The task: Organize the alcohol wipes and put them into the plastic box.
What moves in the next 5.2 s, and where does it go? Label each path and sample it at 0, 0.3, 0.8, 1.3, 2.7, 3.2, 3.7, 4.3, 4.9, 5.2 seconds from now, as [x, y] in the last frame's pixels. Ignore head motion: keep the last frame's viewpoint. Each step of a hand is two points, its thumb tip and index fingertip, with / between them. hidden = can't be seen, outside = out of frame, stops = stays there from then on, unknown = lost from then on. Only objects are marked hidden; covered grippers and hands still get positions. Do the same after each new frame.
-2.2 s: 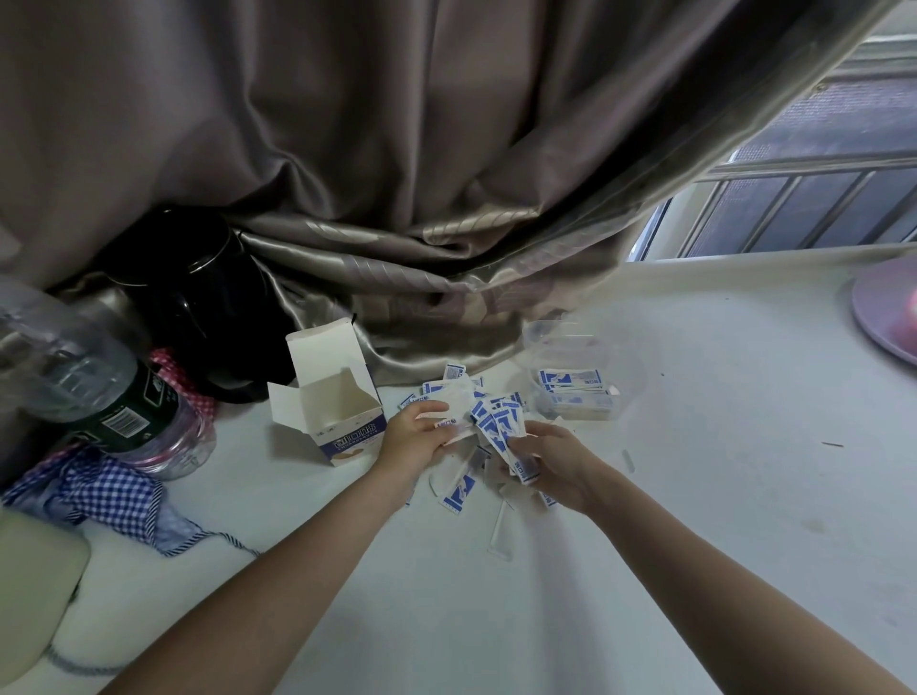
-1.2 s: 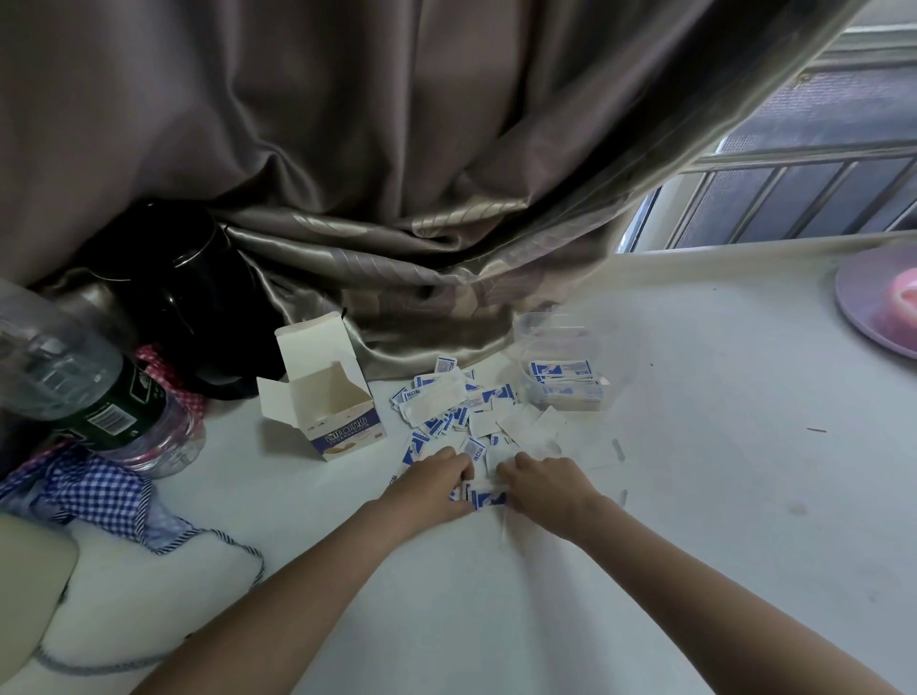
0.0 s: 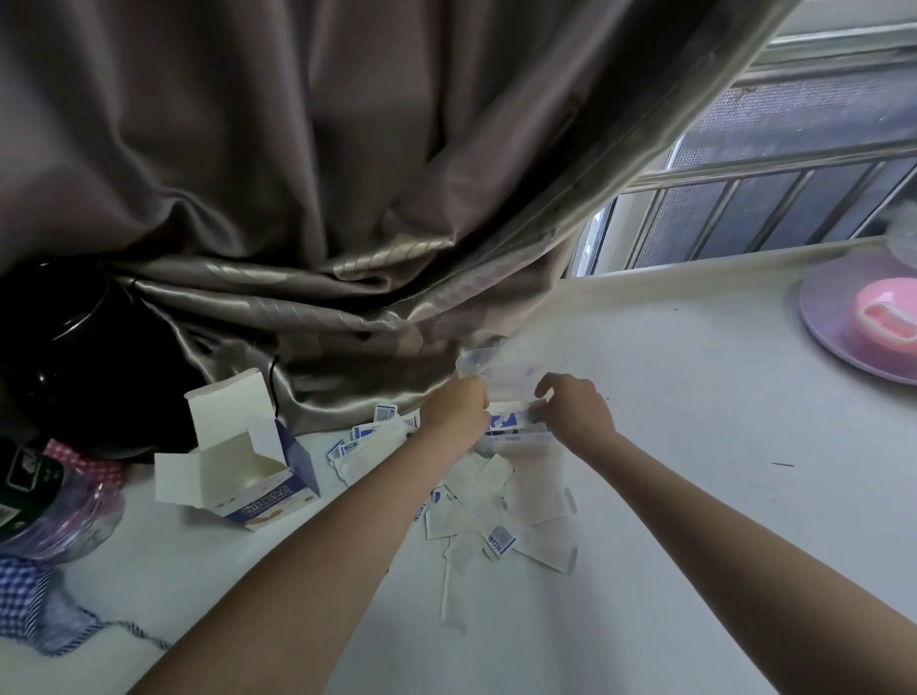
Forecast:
bunch of blue-and-white alcohol wipes: hidden hidden hidden hidden [374, 520] [412, 499] [450, 504] [429, 494] [449, 513] [451, 548]
left hand: [481, 408]/[481, 403] [470, 413]/[470, 425] [476, 404]/[477, 415] [475, 400]/[480, 406] [378, 513]/[386, 502] [415, 489]/[414, 490] [392, 500]/[401, 492] [406, 486]/[427, 474] [420, 500]/[452, 462] [440, 534]/[450, 510]
right hand: [538, 410]/[535, 392] [536, 418]/[538, 403] [534, 408]/[537, 384] [538, 395]/[533, 394] [463, 505]/[451, 489] [401, 513]/[416, 510] [444, 507]/[461, 511] [425, 493]/[433, 497] [467, 499]/[466, 495] [472, 558]/[472, 557]

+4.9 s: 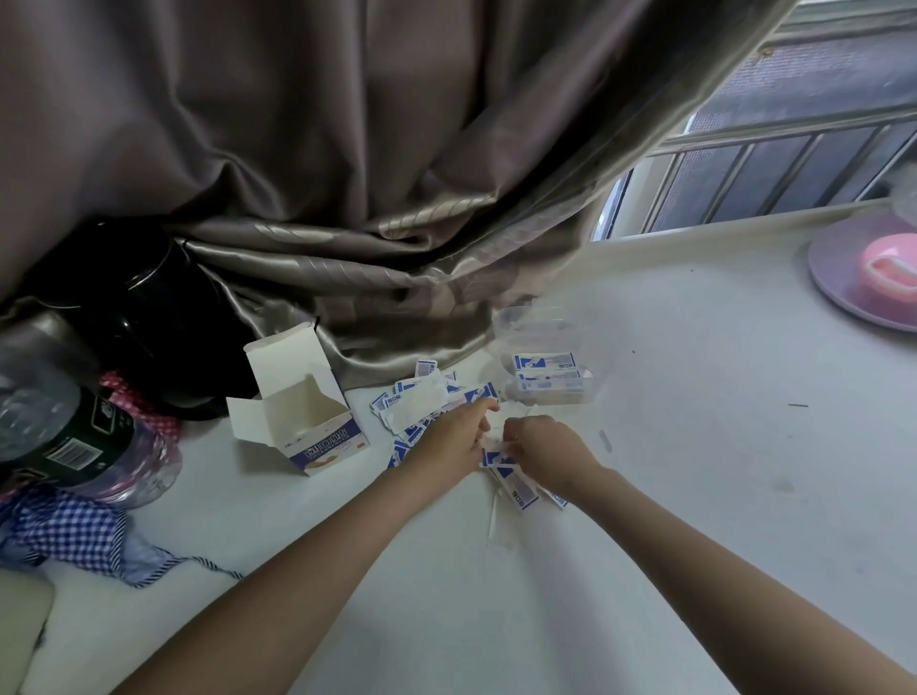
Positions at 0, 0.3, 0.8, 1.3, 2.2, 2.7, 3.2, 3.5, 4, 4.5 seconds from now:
bunch of blue-and-white alcohol wipes: [497, 451] [498, 485] [525, 420] [544, 469] [498, 453] [511, 429] [464, 449] [462, 444] [457, 479] [460, 463]
left hand: [471, 440]/[498, 406] [488, 472]/[495, 452] [454, 447]/[465, 437] [524, 475]/[530, 448] [483, 438]/[492, 441] [460, 466]/[456, 431] [477, 475]/[463, 472] [453, 470]/[446, 468] [445, 483]/[444, 475] [432, 462]/[435, 460]
right hand: [514, 438]/[510, 437] [519, 493]/[517, 493] [540, 415]/[532, 393] [551, 471]/[570, 466] [513, 444]/[508, 442] [526, 428]/[524, 410] [479, 441]/[483, 435] [480, 435]/[474, 419] [474, 477]/[473, 456] [489, 457]/[485, 462]

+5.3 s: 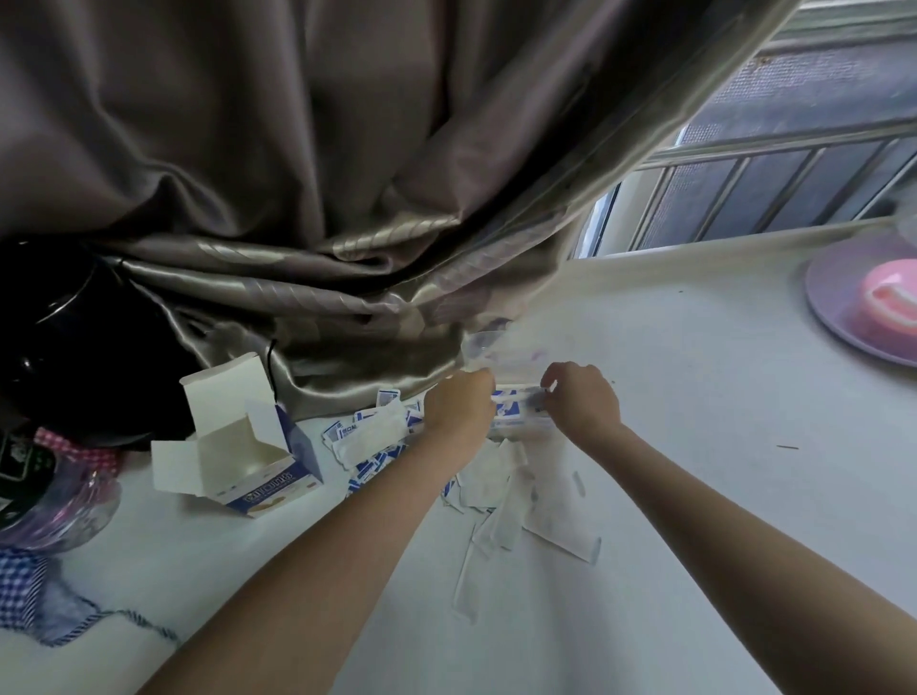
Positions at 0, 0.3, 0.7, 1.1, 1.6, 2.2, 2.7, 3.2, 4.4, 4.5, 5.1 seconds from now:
bunch of blue-and-white alcohol wipes: [517, 394] [521, 400] [497, 403] [514, 396] stops
bunch of blue-and-white alcohol wipes: hidden hidden hidden hidden hidden [426, 467] [431, 463] [433, 465] [422, 486] [420, 487] [385, 474]
left hand: [481, 389]/[484, 381] [478, 393]/[481, 392] [472, 389]/[469, 401] [365, 514]/[356, 461] [374, 506]/[403, 489] [403, 455]/[400, 430] [436, 485]/[431, 490] [424, 476]/[426, 480] [416, 493]/[423, 479] [410, 489]/[418, 479] [352, 512]/[380, 472]
right hand: [549, 392]/[546, 383] [564, 396]/[557, 391] [523, 389]/[514, 388] [427, 496]/[408, 444] [482, 510]/[471, 498] [447, 469]/[440, 461] [484, 469]/[450, 454] [479, 473]/[445, 450] [429, 493]/[419, 481] [432, 487]/[419, 478] [406, 472]/[391, 450]

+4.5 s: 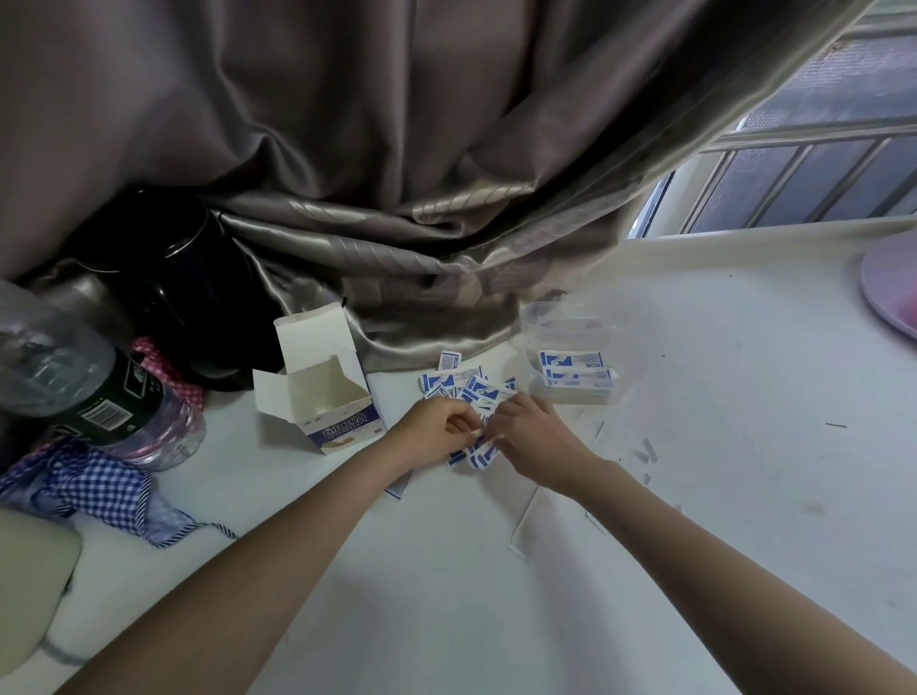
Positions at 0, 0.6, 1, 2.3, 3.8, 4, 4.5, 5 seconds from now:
bunch of blue-and-white alcohol wipes: [483, 434] [449, 424] [449, 426] [477, 408] [569, 345] [579, 339] [572, 358] [567, 358]
left hand: [475, 435]/[481, 428] [417, 456]/[441, 423] [433, 441]/[409, 436] [453, 415]/[460, 418] [536, 336]/[534, 333] [547, 329]/[547, 328] [533, 340]/[543, 327] [546, 319]/[544, 319]
right hand: [496, 434]/[481, 427] [469, 421]/[453, 402] [480, 428]/[457, 413] [495, 406]/[496, 380] [599, 348]/[601, 344] [614, 329]/[617, 319] [616, 354]/[609, 341] [601, 339]/[599, 338]

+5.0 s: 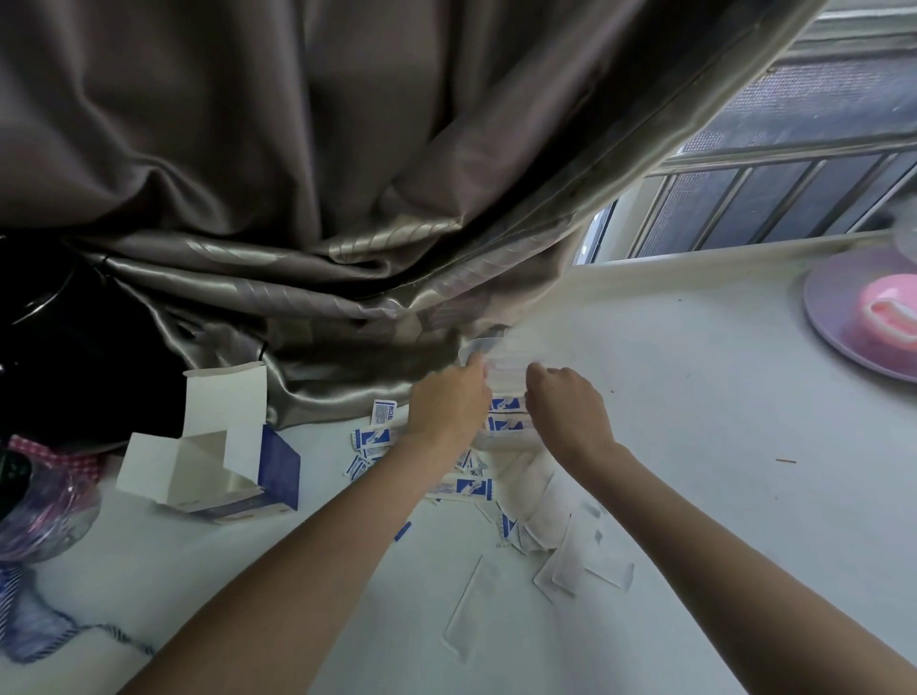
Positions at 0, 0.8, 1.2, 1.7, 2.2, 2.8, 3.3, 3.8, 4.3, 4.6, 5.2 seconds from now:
bunch of blue-and-white alcohol wipes: hidden [410, 489] [401, 488] [428, 472] [453, 480] [450, 485] [438, 484] [449, 517] [445, 519] [446, 522] [456, 542]
left hand: [480, 367]/[480, 365] [391, 504]/[394, 458] [390, 488]/[389, 474] [376, 474]/[371, 483] [426, 461]/[423, 452] [435, 500]/[466, 485] [441, 492]/[444, 481] [436, 515]/[434, 488] [428, 509]/[432, 506] [425, 513]/[427, 504] [443, 594]/[452, 541]
right hand: [540, 386]/[538, 385] [459, 501]/[457, 487] [410, 497]/[416, 501] [460, 451]/[457, 455] [519, 478]/[509, 464] [460, 480]/[446, 469] [463, 500]/[459, 483] [470, 526]/[471, 503] [466, 523]/[477, 515] [467, 525]/[475, 516] [485, 573]/[488, 570]

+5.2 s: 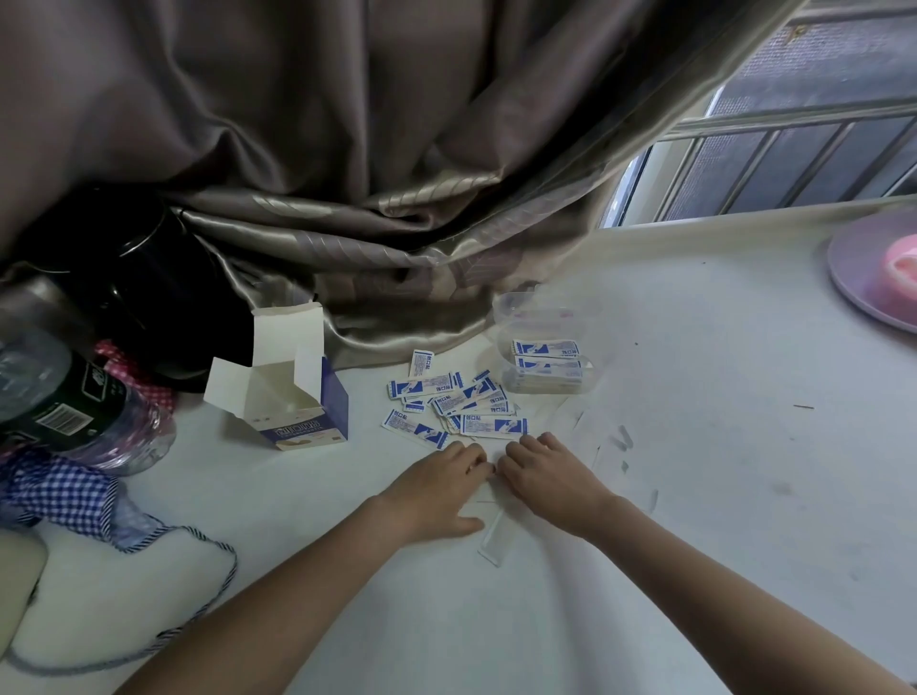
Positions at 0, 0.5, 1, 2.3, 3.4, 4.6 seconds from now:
bunch of blue-and-white alcohol wipes: [491, 470] [484, 464] [521, 355] [549, 352] stops
blue-and-white alcohol wipe packet: hidden hidden hidden hidden [463, 456] [487, 437]
left hand: [481, 510]/[487, 467] [459, 480]/[458, 488] [496, 351]/[496, 356] [521, 334]/[517, 340] [473, 462]/[469, 447] [499, 449]/[495, 430]
right hand: [518, 497]/[522, 492] [527, 505]/[521, 486] [553, 350]/[541, 344] [591, 343]/[585, 342] [527, 423]/[497, 411] [502, 418]/[505, 405]

